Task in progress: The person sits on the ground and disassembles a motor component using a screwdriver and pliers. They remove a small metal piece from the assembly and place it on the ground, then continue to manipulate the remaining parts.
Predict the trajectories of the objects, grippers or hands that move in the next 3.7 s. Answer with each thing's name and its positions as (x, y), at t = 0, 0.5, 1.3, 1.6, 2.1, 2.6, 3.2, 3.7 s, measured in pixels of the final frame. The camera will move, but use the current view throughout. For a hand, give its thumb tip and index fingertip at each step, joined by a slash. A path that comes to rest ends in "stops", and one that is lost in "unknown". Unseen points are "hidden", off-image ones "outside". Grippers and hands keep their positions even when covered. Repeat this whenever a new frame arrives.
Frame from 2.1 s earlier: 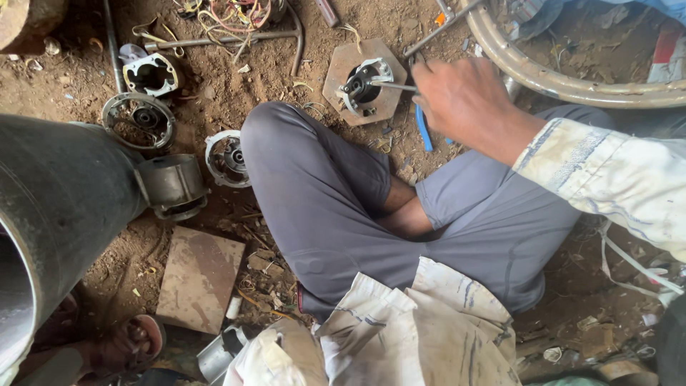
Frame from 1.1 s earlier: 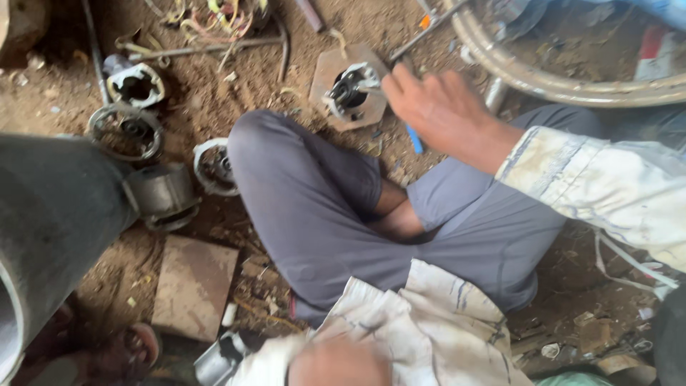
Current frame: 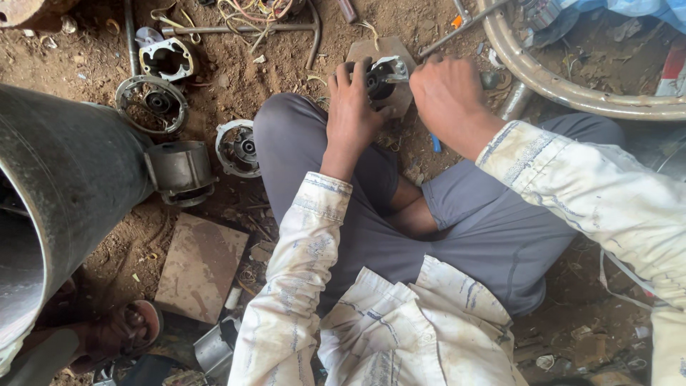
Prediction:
screwdriver with dark green handle: (416, 80) (412, 81) (427, 148) (442, 143) (449, 142) (448, 123) (446, 104) (446, 109)
left hand: (390, 114)/(367, 59) (392, 116)/(367, 58) (340, 47)/(348, 53) (343, 37)/(348, 48) (384, 73)/(376, 56) (375, 58)/(351, 73) (384, 113)/(363, 68) (370, 76)/(346, 65)
right hand: (428, 85)/(430, 80) (429, 89)/(429, 83) (430, 160)/(426, 144) (447, 156)/(447, 143) (448, 153)/(453, 141) (450, 135)/(462, 120) (447, 109)/(458, 99) (447, 115)/(456, 105)

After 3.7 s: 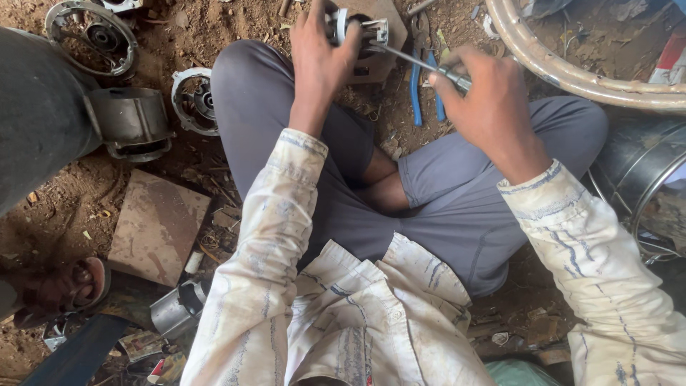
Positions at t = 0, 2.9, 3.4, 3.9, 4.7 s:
screwdriver with dark green handle: (434, 69) (428, 71) (428, 69) (424, 71) (419, 69)
small silver and black motor end bracket: (360, 34) hidden (372, 44) (369, 44) (365, 44)
right hand: (434, 76)/(445, 66) (437, 78)/(445, 67) (432, 77)/(440, 66) (428, 79)/(432, 77) (428, 83)/(421, 66)

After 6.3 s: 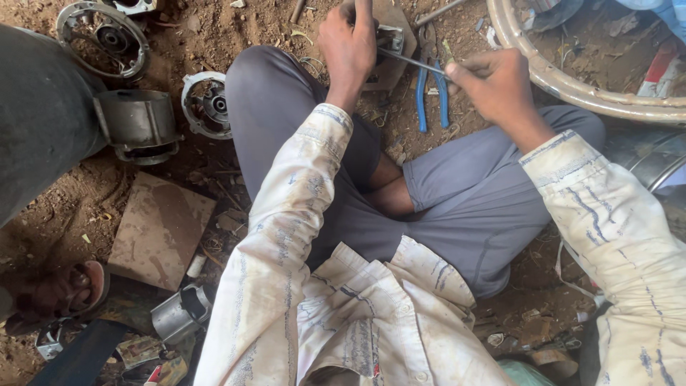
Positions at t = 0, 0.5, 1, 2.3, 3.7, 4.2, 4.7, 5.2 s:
screwdriver with dark green handle: (439, 71) (447, 65) (450, 64) (458, 36) (431, 20) (420, 33) (485, 160) (485, 160)
small silver and black motor end bracket: (383, 41) (383, 41) (383, 46) (385, 46) (384, 42) (394, 45) (375, 50) (417, 101)
left hand: outside/(367, 16) outside/(365, 23) outside/(365, 21) outside/(368, 15) outside/(369, 23) outside/(365, 6) (369, 61)/(360, 31) (416, 113)/(413, 84)
right hand: (449, 68)/(450, 72) (453, 58)/(450, 79) (452, 57)/(451, 78) (450, 48)/(444, 75) (417, 53)/(421, 40) (428, 49)/(433, 37) (455, 84)/(462, 71) (426, 106)/(425, 102)

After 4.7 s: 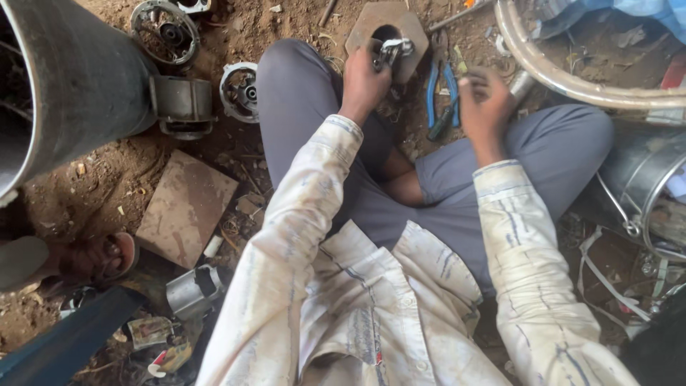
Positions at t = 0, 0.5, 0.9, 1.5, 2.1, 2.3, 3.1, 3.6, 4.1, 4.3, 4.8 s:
small silver and black motor end bracket: (391, 54) (427, 97) (432, 98) (432, 108) (426, 124) (428, 126) (428, 133) stops
left hand: (386, 63)/(378, 37) (426, 110)/(424, 83) (430, 111)/(429, 89) (425, 96)/(420, 89) (428, 100)/(419, 96) (429, 103)/(419, 97) (428, 112)/(418, 104) stops
right hand: (463, 83)/(470, 71) (434, 99)/(433, 97) (438, 97)/(433, 96) (434, 98)/(429, 93) (433, 114)/(436, 105) (435, 114)/(439, 107) (439, 124)/(442, 118) (437, 125)/(441, 119) (437, 127)/(440, 120) (438, 125)/(441, 120) (436, 121)/(437, 115)

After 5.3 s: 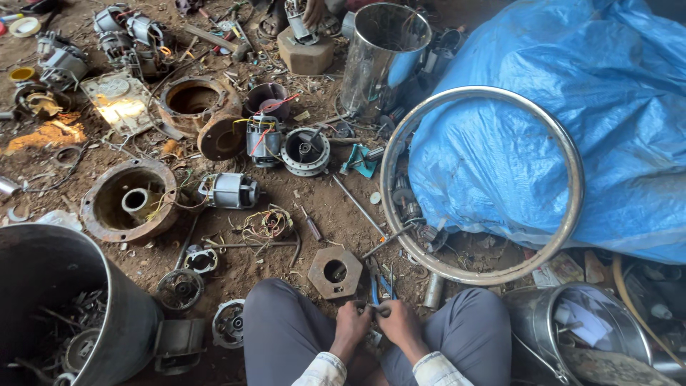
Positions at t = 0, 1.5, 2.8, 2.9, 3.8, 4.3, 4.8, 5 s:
small silver and black motor end bracket: (373, 324) (375, 322) (372, 300) (371, 300) (372, 301) (374, 302) (377, 305) (378, 308)
left hand: (369, 306)/(364, 304) (370, 306)/(367, 305) (358, 288)/(363, 285) (358, 289)/(366, 286) (368, 287)/(367, 291) (367, 286)/(369, 293) (371, 291)/(370, 303) (372, 293)/(371, 303)
right hand: (377, 312)/(377, 309) (376, 312)/(377, 308) (383, 305)/(381, 303) (382, 303)/(378, 301) (376, 298)/(379, 294) (380, 302)/(381, 295) (380, 305)/(382, 302) (379, 308)/(383, 303)

